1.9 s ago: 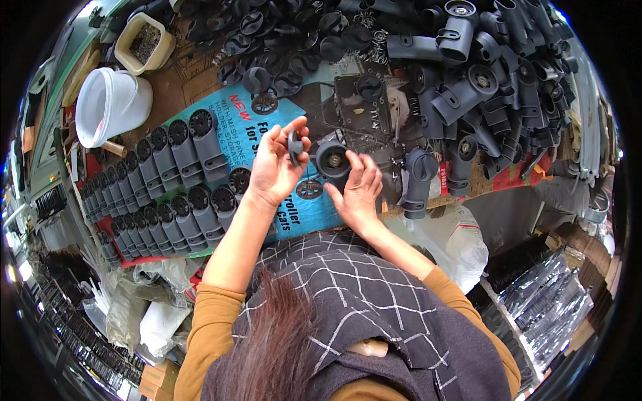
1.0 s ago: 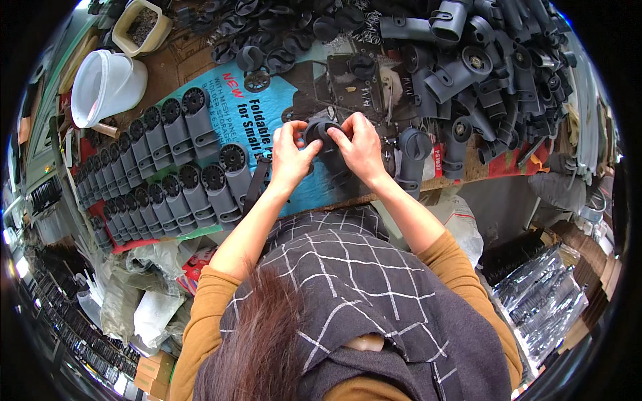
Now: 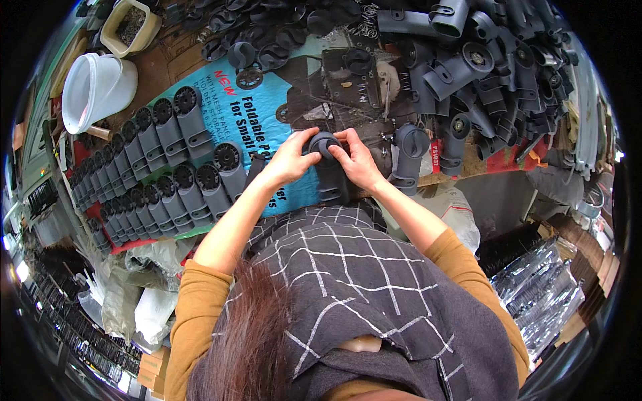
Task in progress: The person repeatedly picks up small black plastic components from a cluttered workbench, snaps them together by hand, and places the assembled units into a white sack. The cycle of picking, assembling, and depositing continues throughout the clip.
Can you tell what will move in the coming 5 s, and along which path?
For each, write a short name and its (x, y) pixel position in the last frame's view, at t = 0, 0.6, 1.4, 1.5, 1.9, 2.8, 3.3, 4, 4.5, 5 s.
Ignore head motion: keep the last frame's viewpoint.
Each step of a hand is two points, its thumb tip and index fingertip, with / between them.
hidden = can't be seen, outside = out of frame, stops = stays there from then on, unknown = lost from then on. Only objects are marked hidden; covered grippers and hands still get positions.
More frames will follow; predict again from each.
dark gray plastic joint housing: (329, 168) (330, 159) (332, 172) (344, 188) (350, 199) (370, 172) (408, 166) (446, 254) hidden hidden
round black plastic cap: (323, 145) (323, 136) (345, 154) (349, 160) (361, 176) hidden hidden hidden hidden hidden
capped dark gray joint housing: (409, 156) (409, 156) (409, 156) (409, 156) (409, 156) (409, 156) (356, 174) (435, 232) hidden hidden
white woven sack: (453, 221) (453, 221) (453, 221) (453, 221) (453, 221) (453, 221) (453, 221) (453, 221) (446, 232) (414, 227)
left hand: (319, 155)/(316, 130) (325, 152)/(310, 125) (298, 123)/(331, 128) (312, 132)/(343, 140) (319, 139)/(347, 143) (347, 137)/(350, 131) (387, 176)/(370, 128) (423, 206)/(427, 189) (413, 199)/(413, 193) (412, 234)/(415, 227)
right hand: (330, 147)/(334, 137) (324, 146)/(343, 125) (341, 181)/(351, 156) (353, 174)/(366, 163) (372, 177)/(373, 180) (369, 208)/(358, 177) (402, 179)/(403, 157) (446, 253)/(443, 245) (425, 246)/(434, 246) (378, 244)/(375, 243)

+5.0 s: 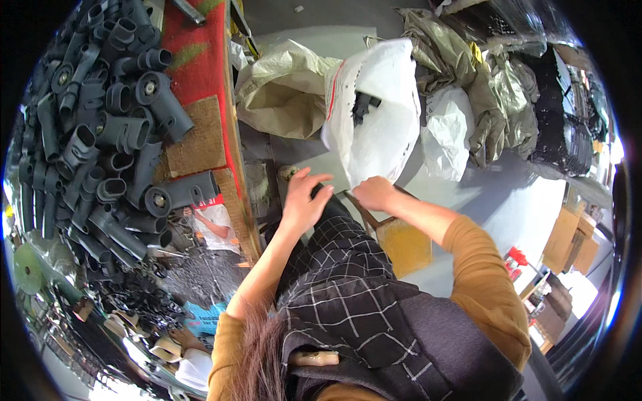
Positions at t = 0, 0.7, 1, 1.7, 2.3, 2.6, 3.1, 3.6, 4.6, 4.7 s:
white woven sack: (374, 112) (348, 168) (293, 203) stops
dark gray plastic joint housing: (181, 193) (172, 196) (194, 264) (222, 312) (225, 309) (229, 304) (198, 323) (195, 338) (186, 261) (188, 260)
round black plastic cap: (159, 270) (159, 270) (159, 270) (190, 298) (215, 290) (222, 286) (194, 304) (192, 316) (195, 218) (197, 219)
left hand: (330, 190)/(328, 177) (275, 214)/(275, 207) (210, 274)/(205, 264) (213, 295)/(209, 291) (219, 293)/(211, 287) (228, 288)/(216, 280) (196, 314)/(198, 301) (193, 326)/(191, 307) (207, 229)/(194, 222) (202, 230)/(192, 225)
right hand: (364, 198)/(365, 198) (204, 193)/(181, 166) (222, 258)/(197, 235) (192, 293)/(187, 287) (217, 286)/(213, 274) (220, 281)/(216, 270) (222, 314)/(216, 290) (214, 329)/(207, 306) (232, 244)/(216, 204) (233, 244)/(218, 205)

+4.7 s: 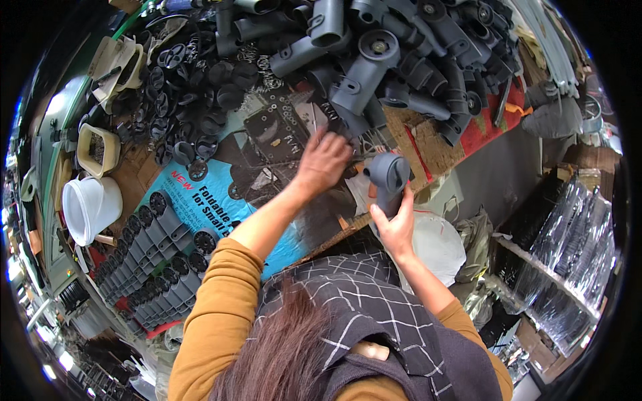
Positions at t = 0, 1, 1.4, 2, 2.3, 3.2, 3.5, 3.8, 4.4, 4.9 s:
dark gray plastic joint housing: (388, 183) (316, 181) stops
round black plastic cap: (398, 171) (318, 161) stops
dark gray plastic joint housing: (341, 103) (331, 104) (278, 209) (277, 234) (277, 234) (281, 222) (256, 208) (231, 229) (257, 252) (261, 235)
round black plastic cap: hidden hidden hidden (281, 201) (280, 196) (282, 197) (259, 188) (248, 191) (258, 195) (266, 198)
left hand: (342, 160)/(343, 147) (307, 154)/(287, 134) (270, 193)/(258, 180) (264, 208)/(263, 201) (273, 208)/(263, 203) (285, 210)/(272, 189) (270, 198)/(247, 188) (205, 207)/(237, 185) (223, 206)/(256, 192) (228, 197)/(250, 185)
right hand: (372, 208)/(400, 181) (344, 132)/(360, 111) (258, 86)/(250, 74) (281, 193)/(280, 186) (289, 196)/(300, 192) (282, 194)/(285, 183) (275, 217)/(285, 181) (263, 247)/(265, 219) (260, 214)/(275, 203) (283, 244)/(282, 199)

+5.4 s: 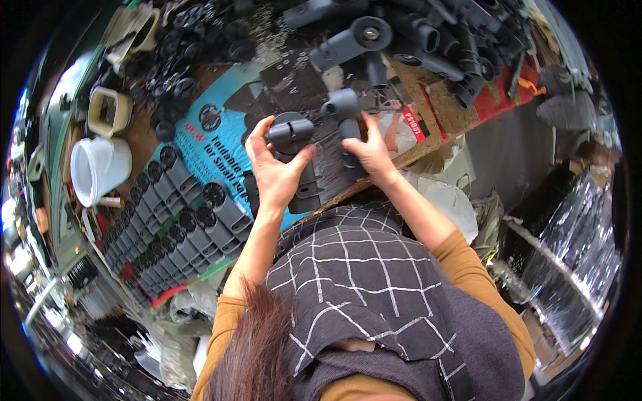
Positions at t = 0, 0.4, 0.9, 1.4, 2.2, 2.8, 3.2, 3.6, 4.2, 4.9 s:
dark gray plastic joint housing: (298, 160) (387, 160) hidden hidden hidden hidden hidden hidden hidden hidden
dark gray plastic joint housing: (347, 128) (435, 193) hidden hidden hidden hidden hidden hidden hidden hidden
dark gray plastic joint housing: (375, 69) (375, 69) (375, 69) (378, 60) (291, 162) (299, 168) stops
round black plastic cap: hidden hidden hidden hidden hidden (281, 142) (288, 154) (233, 200) (292, 227) (286, 310)
round black plastic cap: hidden hidden hidden hidden hidden hidden hidden (231, 104) (234, 106) (274, 147)
left hand: (313, 150)/(272, 118) (387, 162)/(381, 129) (387, 171)/(389, 154) (308, 148)/(302, 136) (285, 145)/(274, 135) (266, 148)/(265, 147) (278, 160)/(272, 157) (226, 203)/(223, 198) (281, 232)/(279, 227) (287, 316)/(288, 315)
right hand: (345, 142)/(351, 114) (408, 204)/(394, 189) (447, 204)/(447, 203) (362, 69)/(380, 56) (281, 68)/(283, 61) (290, 138)/(299, 134) (294, 152)/(307, 150) (228, 102)/(229, 93) (248, 109)/(244, 101) (288, 150)/(286, 142)

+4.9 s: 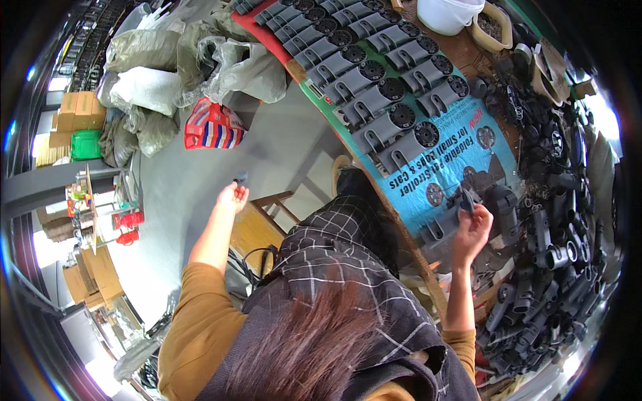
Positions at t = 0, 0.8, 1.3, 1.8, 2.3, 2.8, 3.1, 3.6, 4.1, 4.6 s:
dark gray plastic joint housing: (444, 221) (444, 221) (444, 221) (444, 221) (438, 217) (431, 221) (433, 221) (482, 216) (480, 219) (486, 222)
round black plastic cap: (467, 199) (325, 116) (379, 186) (457, 224) (460, 205) (450, 210) (452, 209) (501, 211) (496, 214) (495, 222)
left hand: (233, 182)/(235, 183) (205, 125)/(208, 126) (369, 173)/(380, 167) (450, 211)/(441, 207) (454, 195)/(459, 185) (440, 205)/(450, 197) (440, 214)/(449, 198) (504, 190)/(491, 189) (493, 174)/(487, 200) (492, 183)/(491, 206)
right hand: (464, 211)/(471, 211) (317, 124)/(316, 114) (383, 208)/(391, 206) (461, 222)/(456, 228) (462, 206)/(466, 206) (452, 212)/(453, 210) (452, 210)/(454, 211) (464, 224)/(464, 212) (476, 225)/(478, 224) (470, 224)/(493, 229)

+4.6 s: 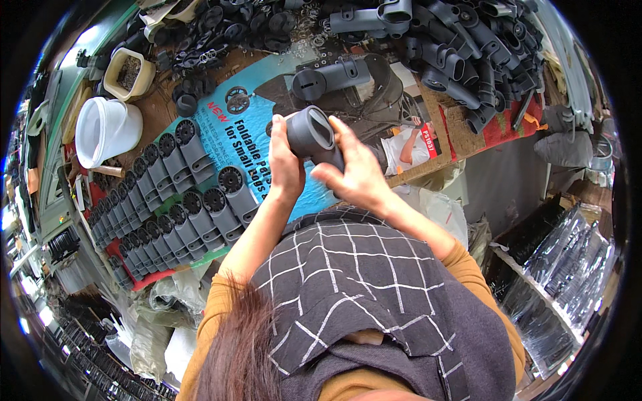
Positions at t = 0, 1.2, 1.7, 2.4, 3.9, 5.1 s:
dark gray plastic joint housing: (316, 145) (401, 131) stops
dark gray plastic joint housing: (330, 78) (324, 160) (323, 164) (325, 175) (311, 155) (311, 165)
round black plastic cap: (318, 128) (397, 112) stops
left hand: (276, 120)/(307, 117) (186, 109)/(179, 109) (312, 148)/(303, 143) (315, 155)/(309, 135) (269, 119)/(299, 120) (269, 123)/(302, 117)
right hand: (316, 166)/(332, 123) (324, 167)/(336, 151) (329, 140)/(339, 139) (324, 145)/(328, 135) (308, 183)/(315, 164) (315, 154)/(333, 142)

